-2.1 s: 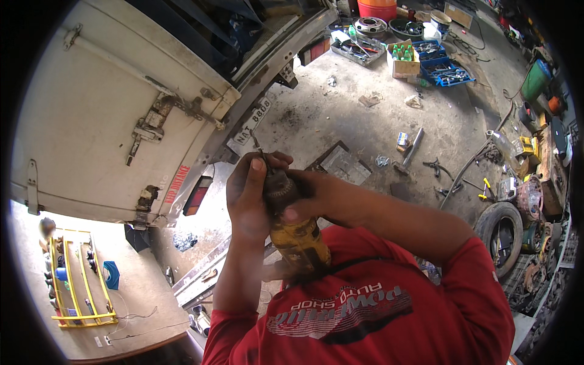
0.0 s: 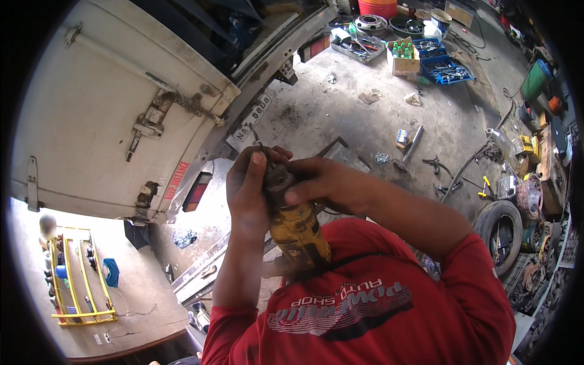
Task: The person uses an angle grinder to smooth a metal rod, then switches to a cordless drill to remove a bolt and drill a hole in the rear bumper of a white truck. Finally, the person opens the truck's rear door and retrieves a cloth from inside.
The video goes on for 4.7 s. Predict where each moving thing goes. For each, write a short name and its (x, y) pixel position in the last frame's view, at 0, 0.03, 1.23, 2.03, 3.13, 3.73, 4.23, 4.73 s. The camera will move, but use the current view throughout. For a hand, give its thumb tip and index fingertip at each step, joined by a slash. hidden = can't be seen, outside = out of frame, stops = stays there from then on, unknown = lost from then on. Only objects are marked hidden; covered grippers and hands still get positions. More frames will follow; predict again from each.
yellow electric drill: (295, 228) (294, 228) (292, 229) (291, 215) (291, 217) (293, 216) (289, 216) (296, 217)
chuck key with yellow tape: hidden hidden hidden (312, 159) (295, 153) (297, 151) (299, 158) hidden
left hand: (255, 153)/(275, 158) (255, 153)/(275, 157) (272, 169)/(287, 159) (272, 168)/(288, 147) (299, 177)/(296, 140) (296, 167)/(286, 141) (285, 173)/(292, 143) (300, 161)/(298, 138)
right hand: (283, 201)/(267, 179) (283, 200)/(267, 179) (280, 201)/(276, 171) (326, 164)/(317, 151) (320, 160)/(302, 164) (302, 158)/(303, 147) (314, 161)/(304, 151) (312, 164)/(299, 171)

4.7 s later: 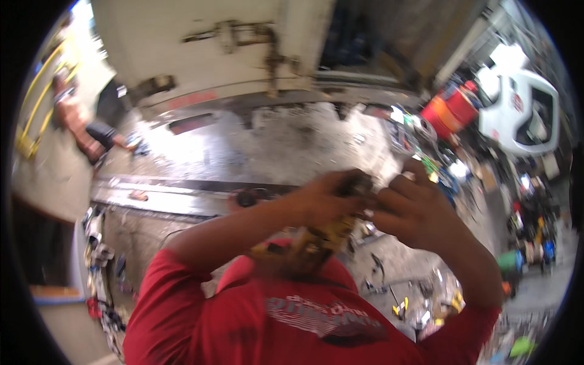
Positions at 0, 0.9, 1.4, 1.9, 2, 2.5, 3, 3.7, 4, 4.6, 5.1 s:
yellow electric drill: (319, 239) (298, 260) (304, 260) (307, 255) (304, 261) (310, 268) (309, 265) (300, 236) (305, 229) (315, 236) (306, 250)
chuck key with yellow tape: hidden hidden hidden (372, 223) hidden hidden hidden (344, 212) (345, 203) (357, 202) hidden
left hand: (370, 207)/(368, 186) (373, 235)/(366, 198) (368, 238)/(359, 197) (348, 253)/(374, 215) (353, 268)/(374, 222) (385, 235)/(365, 213) (376, 220)/(353, 214) (324, 190)/(316, 175) (319, 188)/(322, 179) (327, 204)/(341, 188) (333, 241)/(346, 195)
right hand: (385, 220)/(377, 218) (379, 222)/(363, 194) (363, 220)/(350, 193) (353, 238)/(335, 194) (354, 238)/(338, 199) (354, 216)/(332, 189) (344, 203)/(330, 186) (363, 187)/(356, 179) (355, 196)/(362, 196) (351, 208)/(364, 194) (343, 212)/(338, 173)

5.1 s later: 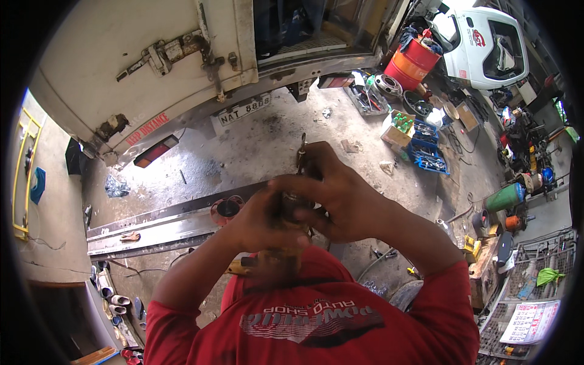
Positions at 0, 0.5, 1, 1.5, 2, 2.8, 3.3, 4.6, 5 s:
yellow electric drill: (278, 257) (280, 262) (282, 267) (299, 244) (285, 259) (280, 237) (283, 248) (282, 274) (287, 272)
left hand: (302, 242)/(307, 187) (330, 238)/(318, 196) (332, 241)/(313, 197) (331, 257)/(309, 203) (309, 245)/(303, 189) (272, 201)/(290, 180) (299, 235)/(303, 190) (347, 239)/(320, 198) (338, 238)/(313, 207)
right hand: (302, 210)/(280, 173) (314, 239)/(262, 195) (306, 240)/(268, 203) (303, 250)/(272, 211) (299, 222)/(287, 174) (315, 215)/(326, 202) (312, 214)/(313, 200) (318, 229)/(273, 197) (297, 230)/(266, 196)

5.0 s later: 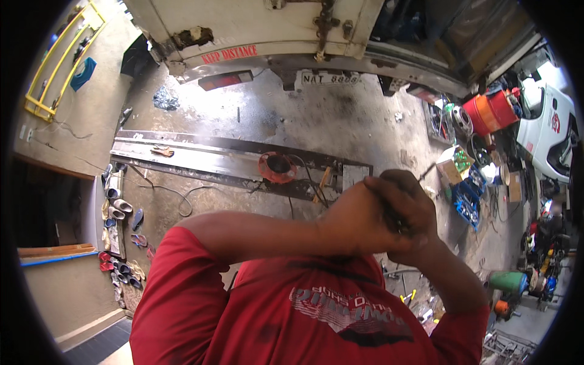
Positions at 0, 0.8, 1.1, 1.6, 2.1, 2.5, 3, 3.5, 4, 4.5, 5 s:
yellow electric drill: (347, 257) (328, 243) (334, 224) (339, 214) (180, 159) (82, 192) (228, 134) (281, 155) (347, 182) (301, 180) (198, 101)
chuck key with yellow tape: hidden hidden (384, 194) (381, 192) (374, 220) (357, 196) (338, 178) stops
left hand: (414, 245)/(398, 205) (398, 211)/(384, 184) (373, 196)/(362, 162) (354, 209)/(357, 183) (137, 126)/(172, 92) (45, 198)/(52, 146) (174, 99)/(200, 83) (240, 108)/(270, 96) (325, 145)/(343, 146) (290, 144)/(308, 150) (194, 85)/(210, 85)
right hand: (380, 221)/(372, 175) (372, 192)/(372, 164) (427, 178)/(418, 154) (405, 152)/(393, 153) (388, 198)/(380, 202) (371, 166)/(369, 167) (241, 220)/(233, 187) (272, 223)/(273, 194) (323, 236)/(335, 212) (315, 226)/(327, 186) (211, 131)/(213, 99)

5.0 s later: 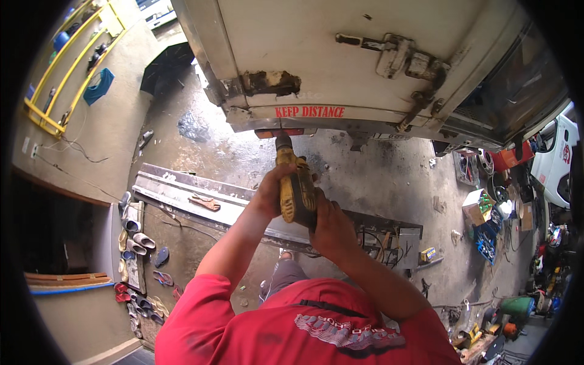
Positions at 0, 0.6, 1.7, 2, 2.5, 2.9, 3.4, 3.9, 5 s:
yellow electric drill: (296, 187) (269, 149) (265, 150) (265, 148) (273, 165) (292, 190) (391, 313) (353, 313) (292, 220)
left hand: (291, 165)/(307, 164) (270, 141)/(288, 137) (267, 148)/(285, 144) (268, 142)/(285, 139) (278, 168)/(288, 162) (296, 192)/(308, 183) (390, 300)/(397, 280) (359, 290)/(353, 281) (300, 223)/(285, 212)
right hand: (314, 226)/(320, 190) (294, 192)/(295, 158) (286, 193)/(289, 162) (285, 189)/(290, 158) (284, 205)/(296, 171) (303, 232)/(315, 199) (362, 329)/(392, 301) (384, 356)/(402, 345) (356, 354)/(364, 349)

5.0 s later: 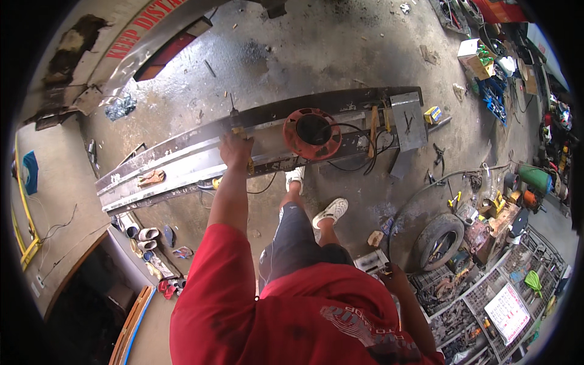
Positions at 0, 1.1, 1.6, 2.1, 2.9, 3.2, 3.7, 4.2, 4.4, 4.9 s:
left hand: (253, 141)/(230, 136) (252, 148)/(224, 136) (301, 234)/(290, 228) (353, 264)/(345, 252) (411, 222)/(393, 216) (450, 206)/(436, 198) (484, 189)/(479, 186) (457, 20)/(446, 4) unknown
right hand: (379, 276)/(387, 264) (362, 276)/(369, 266) (367, 279)/(361, 275) (387, 264)/(386, 260) (457, 233)/(455, 227) (473, 222)/(470, 217) (489, 189)/(485, 186) (485, 110)/(480, 106) (488, 47)/(479, 38) unknown

